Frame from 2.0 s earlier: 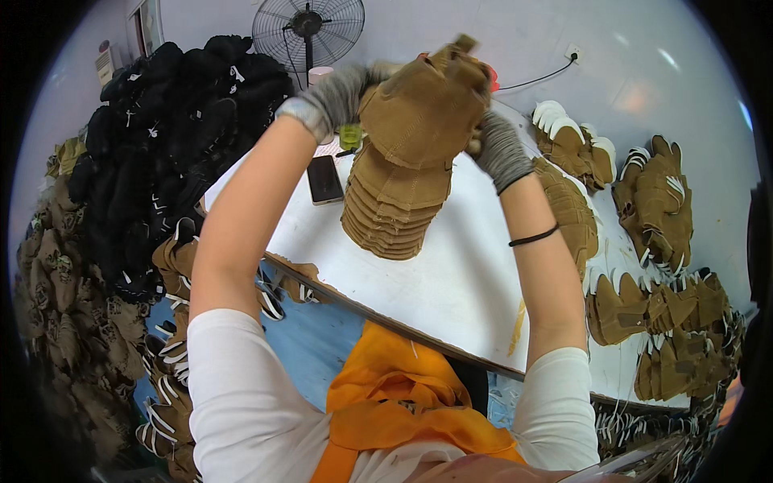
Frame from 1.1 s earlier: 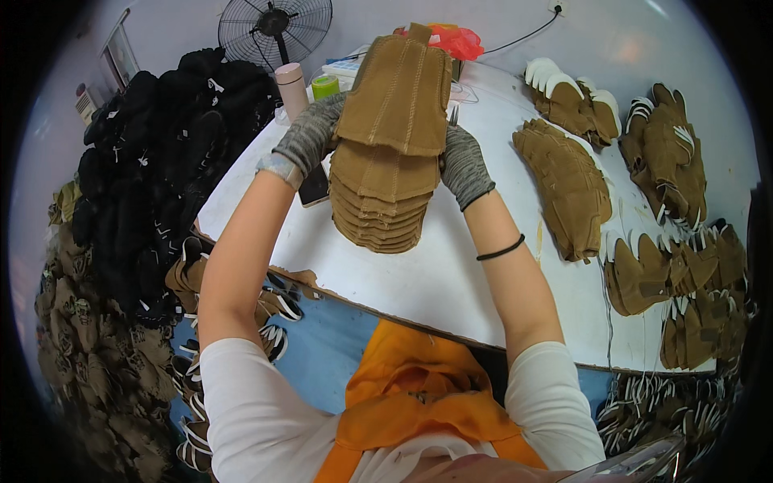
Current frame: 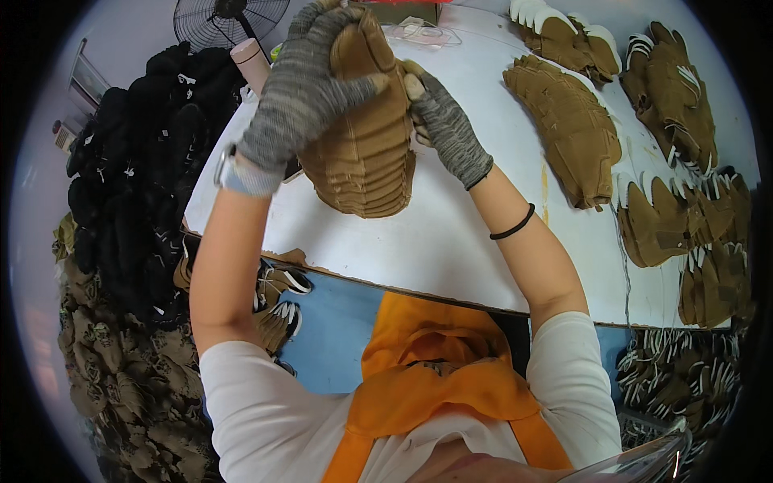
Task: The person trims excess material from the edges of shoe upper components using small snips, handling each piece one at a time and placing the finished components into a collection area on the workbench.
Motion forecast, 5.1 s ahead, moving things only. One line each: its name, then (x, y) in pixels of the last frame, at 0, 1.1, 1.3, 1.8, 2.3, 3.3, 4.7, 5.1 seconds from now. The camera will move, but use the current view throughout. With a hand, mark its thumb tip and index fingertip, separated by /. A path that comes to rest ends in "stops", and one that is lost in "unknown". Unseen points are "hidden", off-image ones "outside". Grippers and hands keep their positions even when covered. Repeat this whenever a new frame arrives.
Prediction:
nested stack of tan shoe uppers: (362, 145) (363, 133) (403, 174) (401, 176) (407, 171) stops
tan shoe upper: (353, 60) (403, 29) (446, 100) (447, 98) stops
small pink thread snips: hidden (430, 218) (446, 245) (400, 270) (410, 263) (434, 214) (451, 202) (466, 165)
grey knit work glove: (302, 91) (352, 31) (399, 102) (386, 108) stops
left hand: (390, 89)/(365, 19) (394, 40)/(405, 28) (447, 106)/(438, 90) (437, 110)/(430, 90) (440, 107)/(438, 89) stops
right hand: (406, 86)/(410, 83) (413, 212)/(407, 201) (446, 239)/(430, 235) (408, 275)/(403, 226) (436, 269)/(408, 227) (421, 211)/(436, 173) (453, 196)/(436, 170) (454, 167)/(457, 153)

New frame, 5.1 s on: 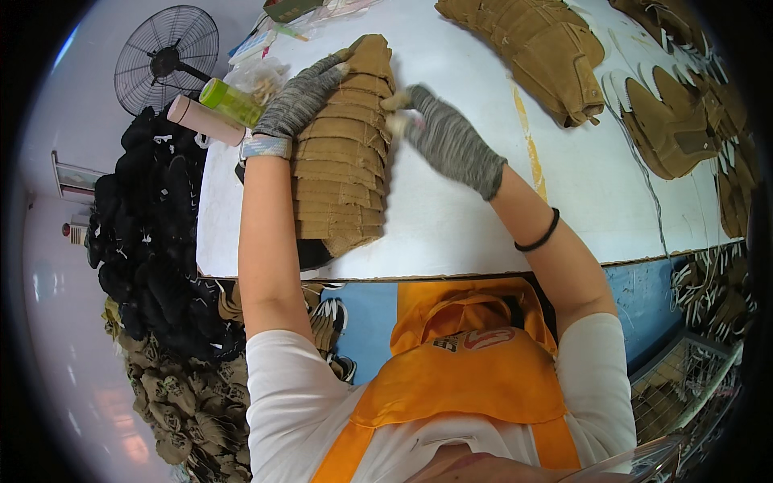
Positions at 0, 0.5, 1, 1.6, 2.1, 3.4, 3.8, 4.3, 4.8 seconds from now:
nested stack of tan shoe uppers: (343, 152) (343, 152) (338, 126) (317, 142) stops
tan shoe upper: (370, 53) (370, 53) (345, 39) stops
small pink thread snips: (408, 120) (404, 171) hidden hidden (654, 195) (613, 232) (622, 227) (634, 220) (585, 232)
tan shoe upper with white toe edge: (571, 80) (571, 80) (571, 80) (575, 66) (653, 135) (496, 197) (509, 201) hidden hidden
grey knit work glove: (297, 100) (301, 99) (296, 74) (506, 37) (514, 43) (408, 249) (416, 248) hidden hidden
left hand: (347, 69)/(349, 55) (344, 69)/(346, 55) (336, 51)/(326, 44) (548, 25)/(541, 12) (563, 41)/(559, 31) (427, 222)/(466, 172) (433, 214)/(475, 169) unknown
right hand: (392, 128)/(396, 109) (371, 189)/(396, 129) (378, 196)/(385, 136) (570, 102)/(574, 88) (651, 191)/(656, 167) (593, 246)/(564, 189) (580, 248)/(579, 208) (613, 216)/(604, 203) (590, 240)/(585, 226)

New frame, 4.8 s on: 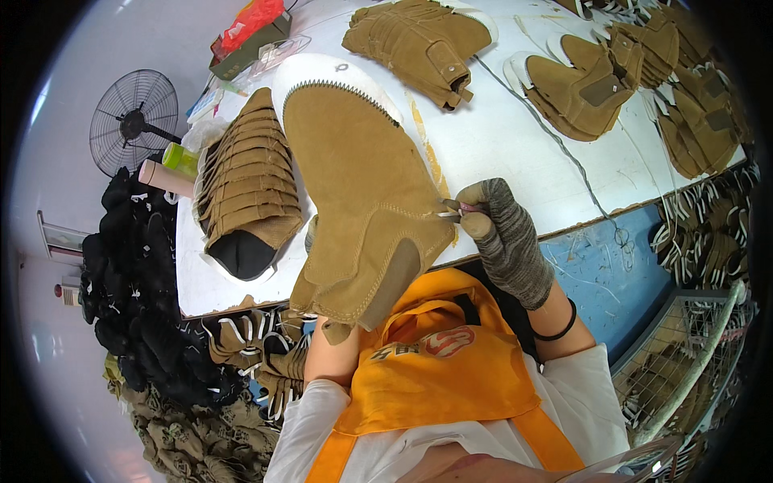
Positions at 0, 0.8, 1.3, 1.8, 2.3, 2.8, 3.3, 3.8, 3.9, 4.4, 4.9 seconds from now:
small pink thread snips: (459, 210) (458, 213) (461, 209) (474, 199) (488, 187) (503, 174) (465, 198) (443, 178) (449, 178) (455, 163) (429, 190)
tan shoe upper with white toe edge: hidden hidden hidden (361, 175) (392, 190) (389, 185) (429, 213) (408, 191) (407, 193) (414, 194) (415, 196)
grey knit work glove: hidden hidden hidden (326, 254) (342, 241) (343, 244) (356, 243) (355, 233) (353, 232) (369, 231) (378, 224)
right hand: (458, 215)/(465, 205) (455, 226)/(462, 209) (467, 218)/(464, 208) (467, 227)/(470, 198) (452, 212)/(453, 209) (454, 199)/(459, 203) (437, 205)/(427, 188) (423, 188)/(421, 170) (422, 186)/(420, 168) (441, 186)/(451, 156) (443, 200)/(450, 174)

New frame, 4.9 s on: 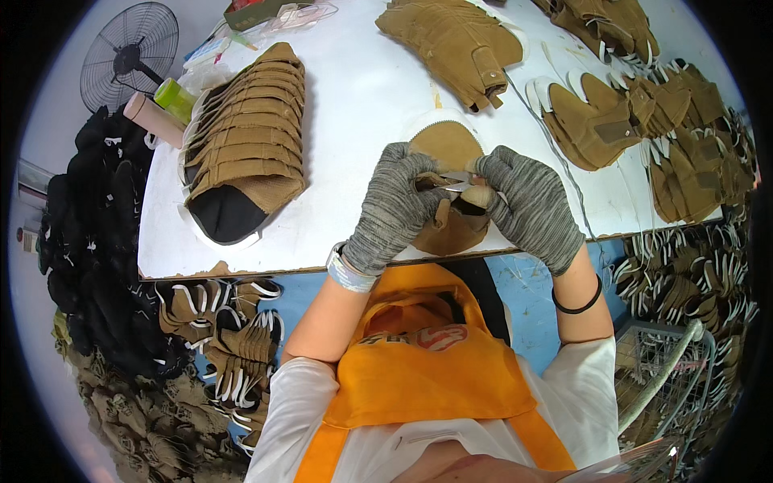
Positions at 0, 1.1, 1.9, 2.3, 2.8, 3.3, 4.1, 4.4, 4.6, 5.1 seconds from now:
small pink thread snips: (459, 181) (487, 194) (488, 181) (509, 137) (496, 168) (479, 150) (500, 156) (508, 159) (514, 161) (485, 198)
tan shoe upper with white toe edge: (448, 184) (408, 135) (413, 165) (418, 156) (393, 129) (412, 145) (455, 130) (452, 124) (455, 126) (388, 150)
grey knit work glove: (393, 205) (399, 196) (379, 193) (354, 162) (313, 135) (319, 130) (399, 220) (386, 211) (378, 211) (333, 212)
left hand: (433, 190)/(434, 167) (443, 169)/(433, 155) (412, 143)/(415, 136) (415, 154)/(400, 125) (353, 94)/(358, 85) (357, 79)/(375, 68) (461, 183)/(436, 132) (440, 172)/(421, 131) (423, 167)/(410, 125) (332, 153)/(375, 132)
right hand: (473, 193)/(481, 171) (461, 202)/(479, 180) (473, 189)/(466, 203) (495, 140)/(472, 142) (481, 162)/(461, 168) (469, 146)/(460, 154) (458, 183)/(460, 167) (484, 163)/(473, 166) (505, 156)/(496, 158) (462, 212)/(455, 172)

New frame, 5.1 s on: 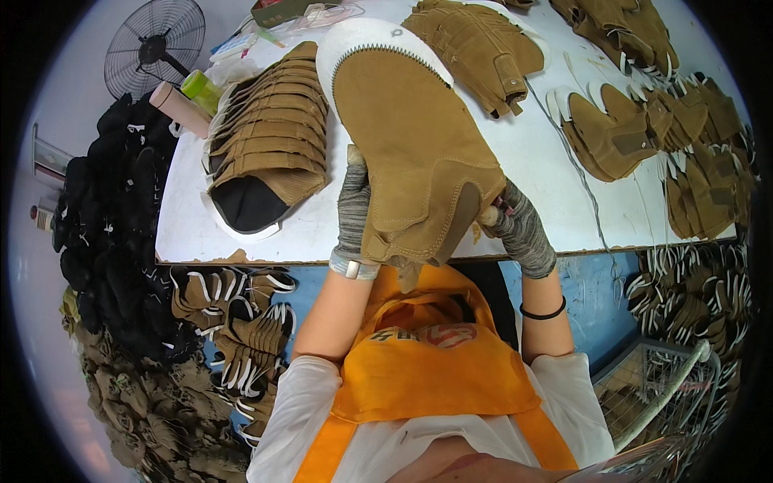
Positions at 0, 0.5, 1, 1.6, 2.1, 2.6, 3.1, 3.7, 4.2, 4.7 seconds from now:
small pink thread snips: (501, 203) (492, 180) (532, 94) (625, 190) (607, 200) (615, 193) (609, 182) (616, 172) (632, 192) (650, 215)
tan shoe upper with white toe edge: (411, 151) (414, 166) (397, 167) (376, 161) stops
tan shoe upper with white toe edge: (501, 66) (501, 66) (512, 66) (593, 153) (558, 173) (554, 196) (531, 196) (540, 159) (526, 170) (526, 170)
grey knit work glove: (354, 208) (353, 200) (345, 209) (467, 208) (448, 193) (458, 218) (455, 224) (434, 219) (467, 249) (496, 293)
left hand: (357, 151)/(399, 134) (379, 166)/(372, 138) (396, 209)/(396, 169) (523, 190)/(506, 153) (476, 144)/(485, 153) (501, 170)/(513, 168) (496, 182)/(509, 176) (407, 176)/(442, 147) (444, 214)/(512, 182) (507, 319)/(529, 272)
right hand: (478, 215)/(474, 177) (474, 178)/(478, 175) (521, 94)/(525, 94) (614, 174)/(607, 159) (593, 191)/(587, 179) (587, 179)/(585, 173) (587, 173)/(581, 165) (587, 159)/(589, 138) (508, 217)/(517, 176) (655, 211)/(632, 195)

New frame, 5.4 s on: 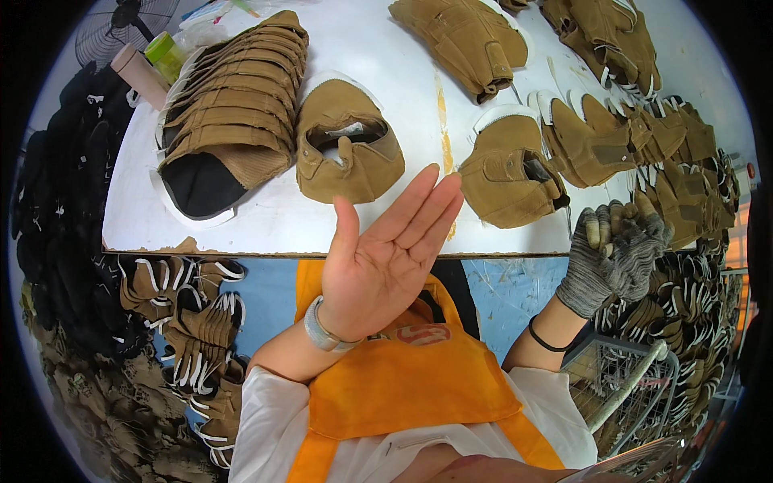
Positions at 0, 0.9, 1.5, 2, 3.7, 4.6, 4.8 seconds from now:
grey knit work glove: (635, 248) (630, 251) (623, 248) (622, 249) (614, 248) stops
left hand: (336, 199)/(432, 171) outside (202, 471)/outside outside outside outside outside
right hand: (662, 234)/(644, 197) (655, 239)/(628, 190) (645, 235)/(619, 193) (640, 233)/(616, 196) (637, 232)/(605, 194) (633, 229)/(597, 188) (632, 230)/(600, 196)

